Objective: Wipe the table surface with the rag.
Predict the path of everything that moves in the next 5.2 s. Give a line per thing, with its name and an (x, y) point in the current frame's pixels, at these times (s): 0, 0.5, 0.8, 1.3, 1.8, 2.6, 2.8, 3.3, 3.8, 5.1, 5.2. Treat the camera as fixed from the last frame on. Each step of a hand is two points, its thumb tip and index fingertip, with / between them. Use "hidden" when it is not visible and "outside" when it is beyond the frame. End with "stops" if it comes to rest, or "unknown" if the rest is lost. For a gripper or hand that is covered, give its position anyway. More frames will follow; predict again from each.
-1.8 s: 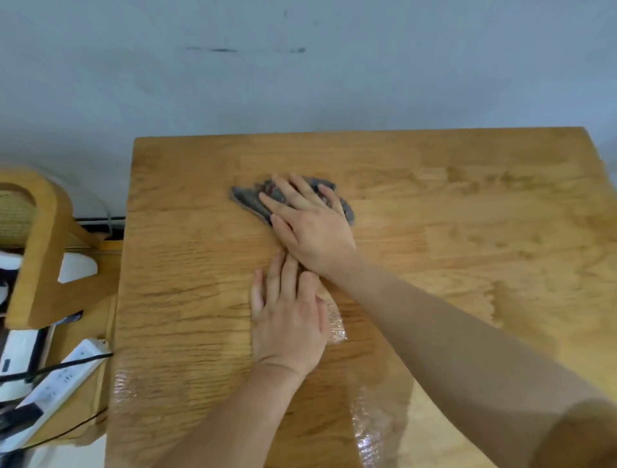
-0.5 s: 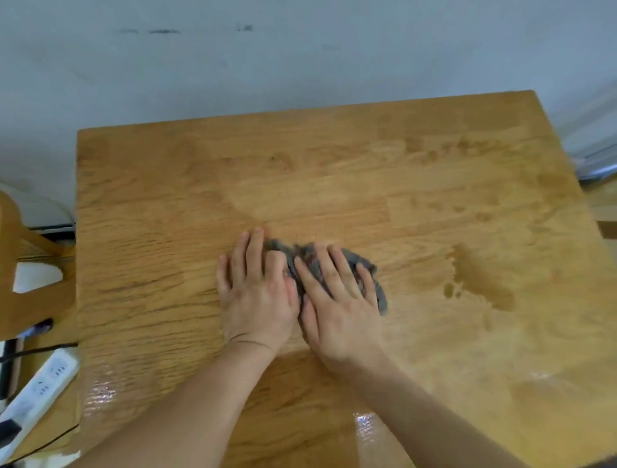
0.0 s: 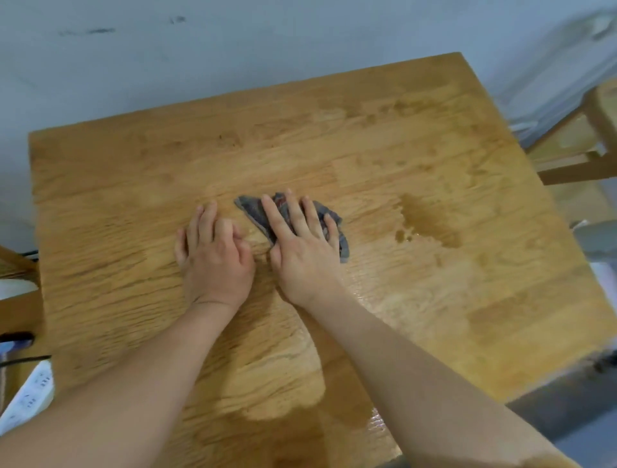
gray cleaning rag: (294, 220) (421, 293) (447, 294) (385, 250) (381, 251) (370, 245) (388, 297) (338, 225) (306, 132) (397, 306) (390, 285)
left hand: (237, 242)/(239, 240) (332, 294)/(328, 256) (332, 294)/(328, 257) (335, 293)/(328, 258) (331, 288)/(330, 260) (303, 255)/(302, 227) (302, 254)/(302, 228) (298, 254)/(298, 226) (298, 254)/(300, 228) (292, 254)/(294, 222) (292, 255)/(294, 223)
right hand: (280, 250)/(272, 209) (392, 305)/(400, 263) (456, 310)/(457, 287) (354, 258)/(365, 227) (354, 262)/(362, 232) (362, 268)/(356, 234) (385, 322)/(380, 294) (337, 237)/(316, 213) (299, 157)/(290, 131) (406, 320)/(379, 294) (395, 290)/(371, 263)

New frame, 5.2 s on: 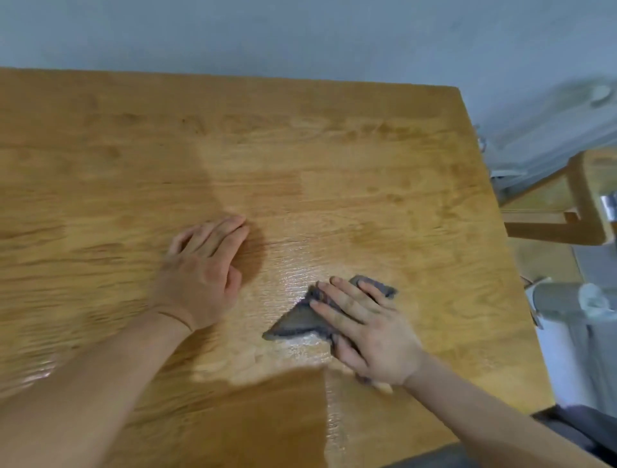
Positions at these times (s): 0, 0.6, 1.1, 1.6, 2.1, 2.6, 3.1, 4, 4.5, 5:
gray cleaning rag: (330, 317) (313, 118) (337, 187) (271, 102) (309, 109) (368, 212) (381, 244) (394, 130) (419, 248) (417, 101)
left hand: (230, 266)/(243, 231) (237, 258)/(245, 231) (276, 214)/(278, 198) (279, 211)/(277, 197) (280, 213)/(277, 198) (278, 212)/(278, 195) (278, 212)/(277, 197) (363, 195)/(354, 177) stops
right hand: (334, 322)/(316, 289) (304, 134)/(303, 105) (329, 189)/(319, 161) (277, 110)/(268, 85) (295, 123)/(295, 97) (370, 226)/(349, 200) (377, 247)/(365, 215) (393, 132)/(386, 108) (412, 255)/(392, 239) (416, 89)/(410, 81)

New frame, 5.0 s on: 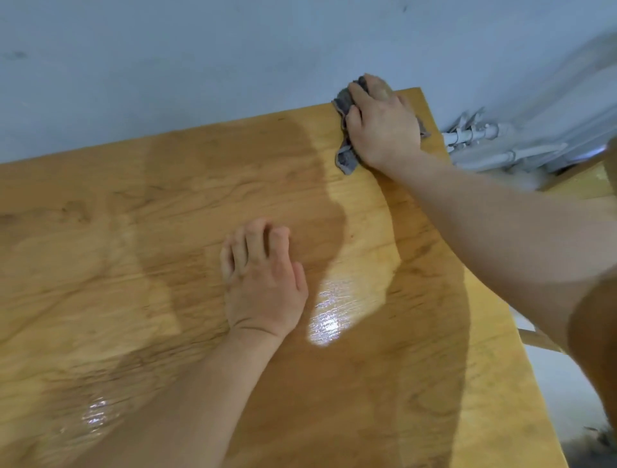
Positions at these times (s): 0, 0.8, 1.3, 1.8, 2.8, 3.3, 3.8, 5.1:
gray cleaning rag: (364, 118) (389, 162) (410, 278) (403, 161) (467, 394) (391, 437) outside (511, 456)
left hand: (287, 263)/(282, 239) (345, 270)/(346, 240) (345, 269)/(345, 241) (345, 267)/(347, 239) (376, 335)/(371, 289) (348, 448)/(354, 387) outside/(320, 453) (399, 419)/(405, 395)
right hand: (356, 106)/(354, 93) (397, 172)/(373, 148) (411, 272)/(393, 238) (414, 176)/(406, 150) (464, 397)/(458, 346) (382, 454)/(406, 406) outside/(436, 433) (502, 463)/(533, 426)

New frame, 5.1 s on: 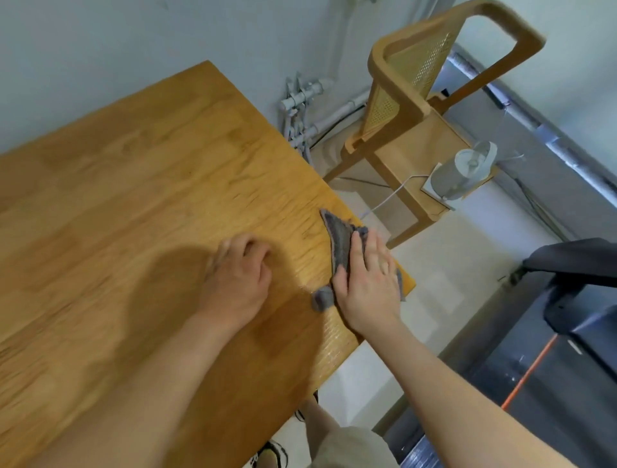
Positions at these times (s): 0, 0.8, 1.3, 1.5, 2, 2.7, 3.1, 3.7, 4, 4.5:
gray cleaning rag: (351, 261) (328, 207) (372, 249) (334, 212) (249, 124) (236, 118) (236, 107) (228, 108) (194, 79) (109, 108)
left hand: (261, 267)/(266, 254) (272, 216)/(270, 189) (273, 218)/(273, 194) (273, 216)/(274, 194) (232, 140)/(221, 117) (212, 131)/(200, 101) (279, 128)/(278, 120) (268, 129)/(259, 119) (241, 85)/(239, 91) (137, 74)/(135, 103)
right hand: (344, 265)/(359, 237) (318, 196)/(337, 208) (362, 238)/(372, 255) (329, 202)/(342, 216) (244, 108)/(260, 121) (227, 124)/(235, 93) (298, 149)/(291, 146) (287, 148)/(291, 153) stops

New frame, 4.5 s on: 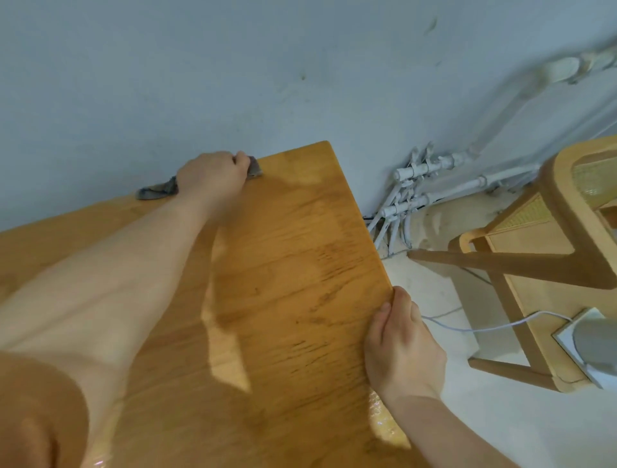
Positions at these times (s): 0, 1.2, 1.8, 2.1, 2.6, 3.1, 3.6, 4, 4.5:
gray cleaning rag: (204, 178) (227, 181) (71, 233) (38, 243) (10, 249) (52, 238) outside outside outside
left hand: (244, 149)/(233, 173) (246, 150)/(239, 178) (97, 197)/(102, 218) (61, 202)/(70, 222) (44, 211)/(47, 230) (64, 207)/(73, 221) outside (14, 257)/(31, 225) outside
right hand: (386, 306)/(386, 296) (281, 220)/(312, 186) (139, 243)/(161, 206) (106, 256)/(141, 218) (105, 258)/(132, 219) (109, 261)/(133, 221) (106, 269)/(132, 233) outside/(3, 286) outside/(12, 292)

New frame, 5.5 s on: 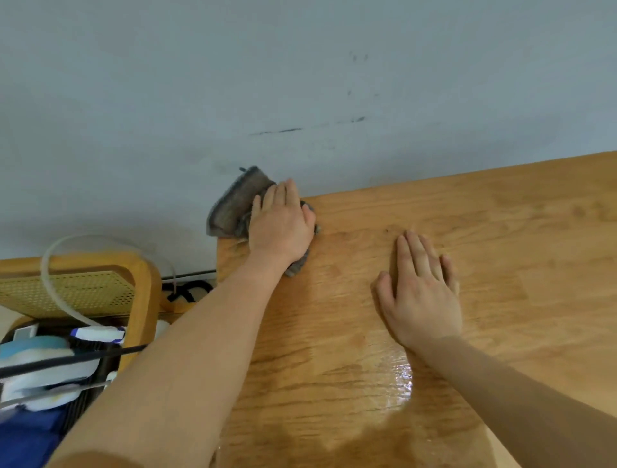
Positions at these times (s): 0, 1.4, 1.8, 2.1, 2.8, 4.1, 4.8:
gray cleaning rag: (255, 212) (201, 274) (261, 411) outside outside outside outside
left hand: (299, 205)/(283, 182) (167, 350)/(172, 312) (225, 358)/(216, 336) outside/(218, 435) outside outside outside
right hand: (386, 273)/(403, 239) (193, 314)/(206, 301) outside/(290, 458) outside outside outside outside

